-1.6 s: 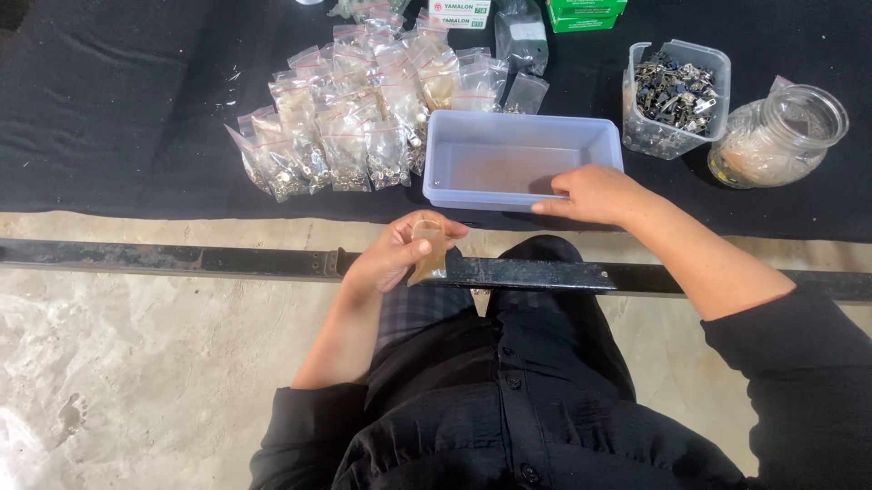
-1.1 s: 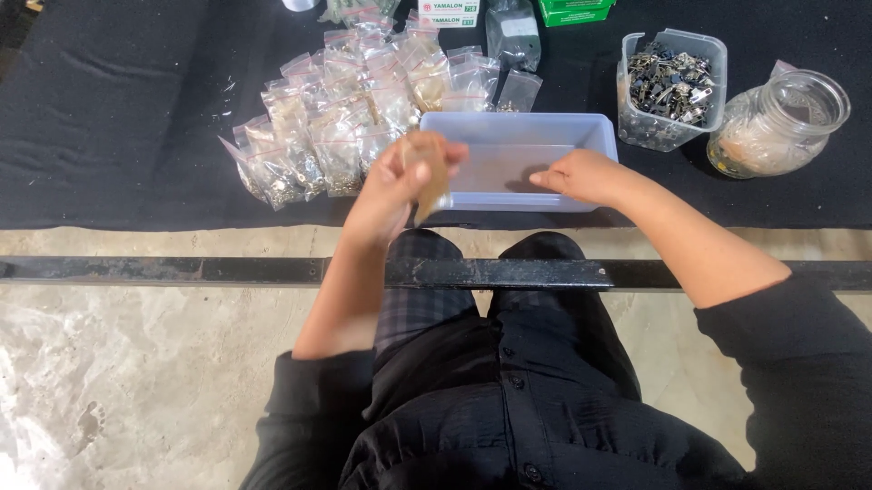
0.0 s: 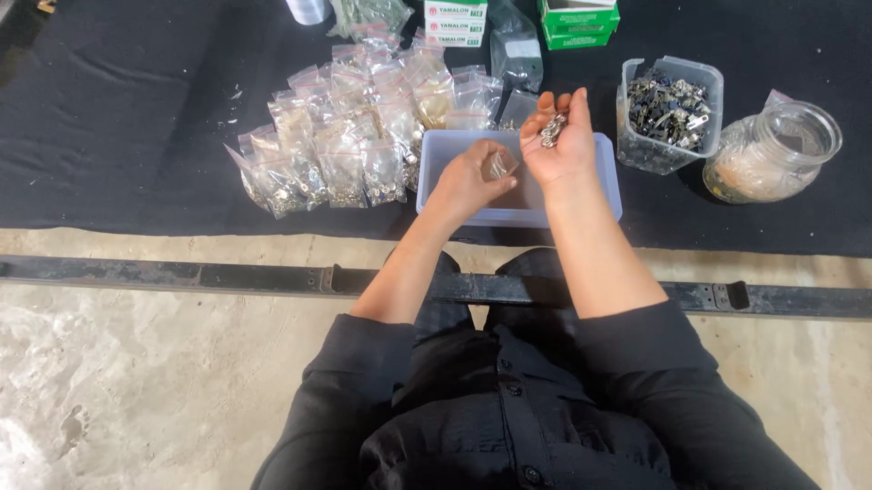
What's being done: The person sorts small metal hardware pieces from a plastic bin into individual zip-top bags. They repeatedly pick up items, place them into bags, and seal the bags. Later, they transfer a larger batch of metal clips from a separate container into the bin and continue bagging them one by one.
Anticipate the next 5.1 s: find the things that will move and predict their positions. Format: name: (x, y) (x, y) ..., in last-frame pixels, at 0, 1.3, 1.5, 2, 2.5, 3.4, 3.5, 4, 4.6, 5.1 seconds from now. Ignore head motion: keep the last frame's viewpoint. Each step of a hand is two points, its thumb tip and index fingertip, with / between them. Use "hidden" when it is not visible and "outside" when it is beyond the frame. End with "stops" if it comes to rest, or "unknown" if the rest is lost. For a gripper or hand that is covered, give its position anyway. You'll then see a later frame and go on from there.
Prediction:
brown-tinted small zip bag: (499, 166) (496, 159) (494, 162) (463, 148) (442, 148) (450, 149) (450, 149) (459, 149) (488, 165) (495, 172)
handful of small silver metal pieces: (552, 129) (504, 153) hidden hidden hidden hidden hidden hidden hidden hidden
left hand: (512, 181)/(504, 157) (513, 172)/(501, 150) (512, 174)/(503, 152) (494, 151)/(482, 141) (465, 136)/(443, 120) (474, 141)/(459, 127) (476, 144)/(454, 124) (489, 153)/(470, 131) (507, 182)/(502, 151) (514, 188)/(508, 163)
right hand: (579, 87)/(565, 102) (565, 90)/(515, 115) (567, 93)/(510, 116) (540, 75)/(524, 99) (468, 200)/(469, 206) (580, 207)/(570, 216) (577, 212)/(573, 215) (586, 217)/(583, 213) (563, 215)/(554, 213) (542, 188)/(539, 183)

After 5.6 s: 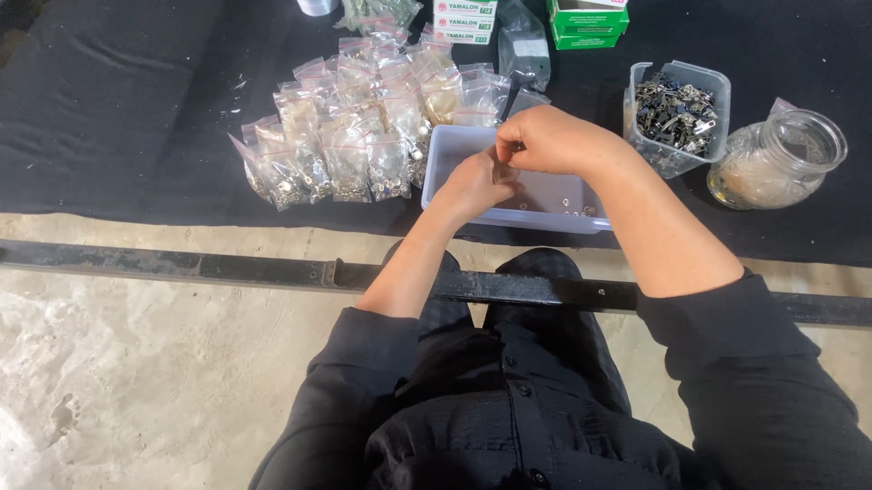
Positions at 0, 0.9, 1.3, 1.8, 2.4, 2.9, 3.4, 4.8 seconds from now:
brown-tinted small zip bag: (505, 171) (507, 163) (530, 124) (564, 111) (540, 95) (504, 112) (494, 106) (494, 106)
left hand: (521, 194)/(512, 169) (521, 188)/(513, 165) (525, 161)/(532, 159) (503, 188)/(500, 145) (422, 247)/(405, 210) stops
right hand: (515, 159)/(507, 161) (529, 170)/(517, 171) (554, 91)/(551, 91) (581, 102)/(568, 103) (555, 85)/(546, 84) (521, 102)/(514, 101) (543, 104)/(535, 90) (813, 133)/(795, 140)

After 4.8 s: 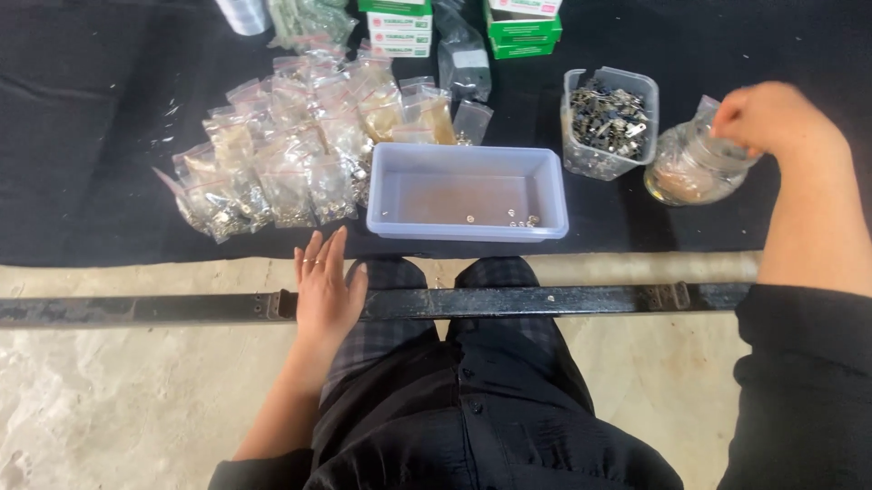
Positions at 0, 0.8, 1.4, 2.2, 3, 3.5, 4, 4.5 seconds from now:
clear small zip bag: hidden (498, 237) (445, 250) (427, 319) (440, 331) (443, 354) (443, 335) (395, 218)
left hand: (360, 266)/(342, 231) (487, 287)/(492, 206) (470, 287)/(456, 220) (448, 340)/(455, 310) (446, 353)/(449, 338) (445, 382)/(456, 363) (456, 361)/(481, 327) (406, 213)/(402, 176)
right hand: (730, 130)/(715, 138) (495, 206)/(495, 205) (489, 229)/(482, 215) (451, 315)/(447, 320) (451, 334)/(450, 343) (458, 377)/(450, 385) (453, 367)/(467, 363) (476, 213)/(486, 218)

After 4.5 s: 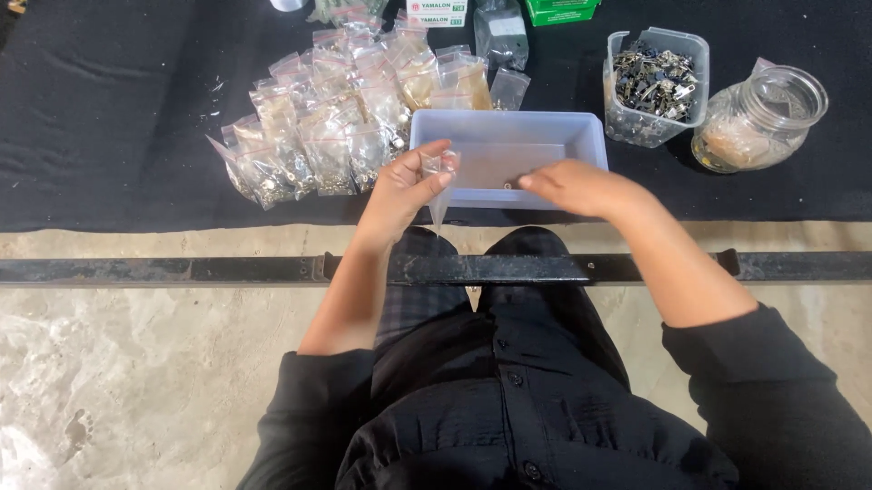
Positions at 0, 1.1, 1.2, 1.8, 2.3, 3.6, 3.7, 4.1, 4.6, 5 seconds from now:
clear small zip bag: (439, 184) (445, 196) (447, 197) (449, 206) (449, 212) (454, 210) (454, 210) (453, 208) (454, 207) (457, 131)
left hand: (450, 178)/(446, 142) (457, 188)/(454, 157) (456, 189)/(455, 158) (465, 197)/(463, 170) (467, 202)/(467, 180) (469, 202)/(470, 173) (471, 201)/(471, 177) (470, 199)/(470, 177) (473, 199)/(473, 181) (478, 133)/(459, 90)
right hand: (518, 180)/(527, 187) (531, 168)/(552, 195) (528, 169)/(546, 188) (524, 207)/(545, 202) (552, 223)/(571, 212) (558, 211)/(554, 202) (556, 212)/(557, 205) (536, 212)/(563, 206) (533, 169)/(559, 190) (549, 114)/(542, 120)

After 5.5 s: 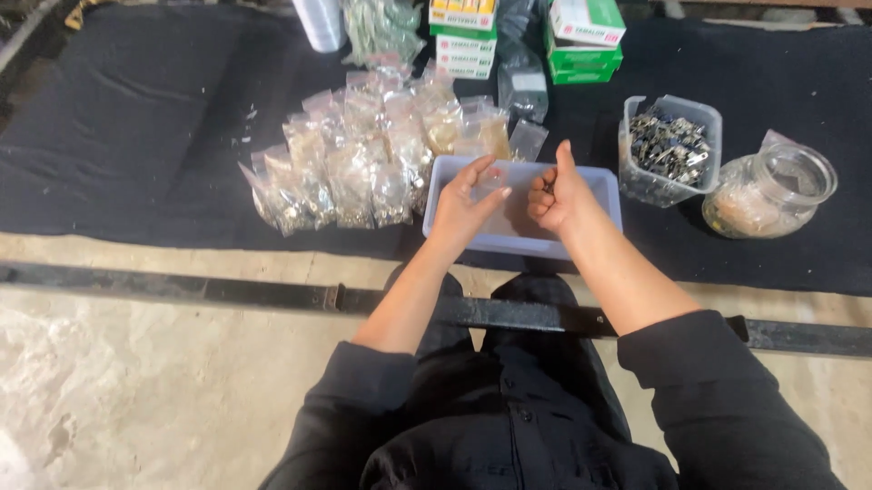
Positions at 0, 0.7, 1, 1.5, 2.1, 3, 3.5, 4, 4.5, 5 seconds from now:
clear small zip bag: (486, 191) (501, 199) (509, 204) (502, 202) (502, 196) (477, 189) stops
handful of small silver metal pieces: (548, 188) (546, 182) (530, 184) (539, 171) (530, 164) hidden hidden hidden hidden hidden
left hand: (510, 194)/(493, 157) (519, 215)/(509, 173) (524, 228)/(523, 183) (515, 214)/(506, 178) (514, 212)/(504, 177) (493, 192)/(478, 158) stops
right hand: (567, 143)/(547, 174) (581, 144)/(547, 168) (555, 159)/(522, 171) (548, 145)/(551, 136) (550, 145)/(539, 143) (531, 200)/(541, 218) (535, 272)/(564, 263) (557, 273)/(573, 256) (564, 266)/(575, 259) (566, 273)/(572, 259)

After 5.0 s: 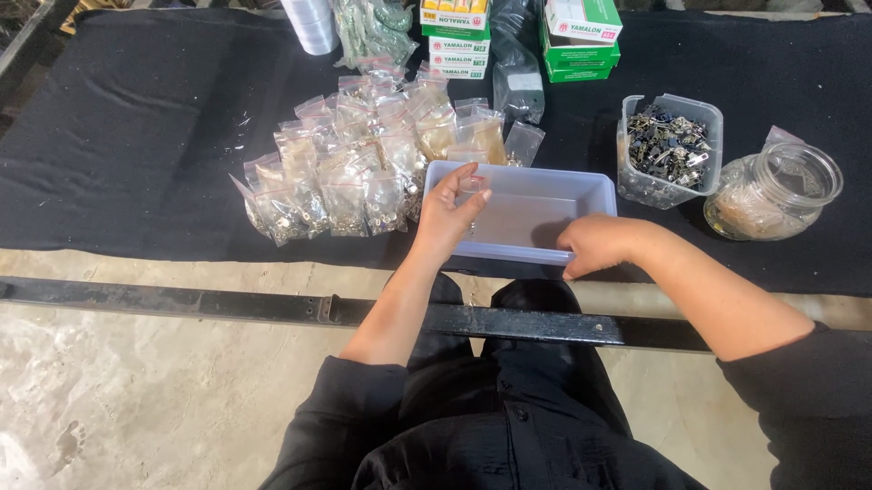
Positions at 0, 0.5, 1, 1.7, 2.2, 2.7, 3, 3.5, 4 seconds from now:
clear small zip bag: (471, 197) (472, 198) (472, 199) (471, 199) (476, 196) (479, 196) (487, 197) (492, 197) (480, 194)
few small silver metal pieces: hidden hidden hidden hidden hidden (543, 206) (550, 181) hidden hidden
left hand: (488, 196)/(475, 164) (488, 196)/(475, 166) (490, 196)/(476, 167) (490, 196)/(476, 166) (493, 196)/(480, 166) (496, 200)/(483, 168) (507, 207)/(492, 169) (505, 208)/(492, 165) (494, 200)/(472, 157)
right hand: (564, 276)/(570, 261) (568, 271)/(570, 262) (569, 271)/(566, 263) (552, 275)/(563, 264) (552, 225)/(570, 244) (542, 180)/(538, 186) (547, 162)/(548, 158) (522, 147)/(521, 128) (518, 149)/(501, 154)

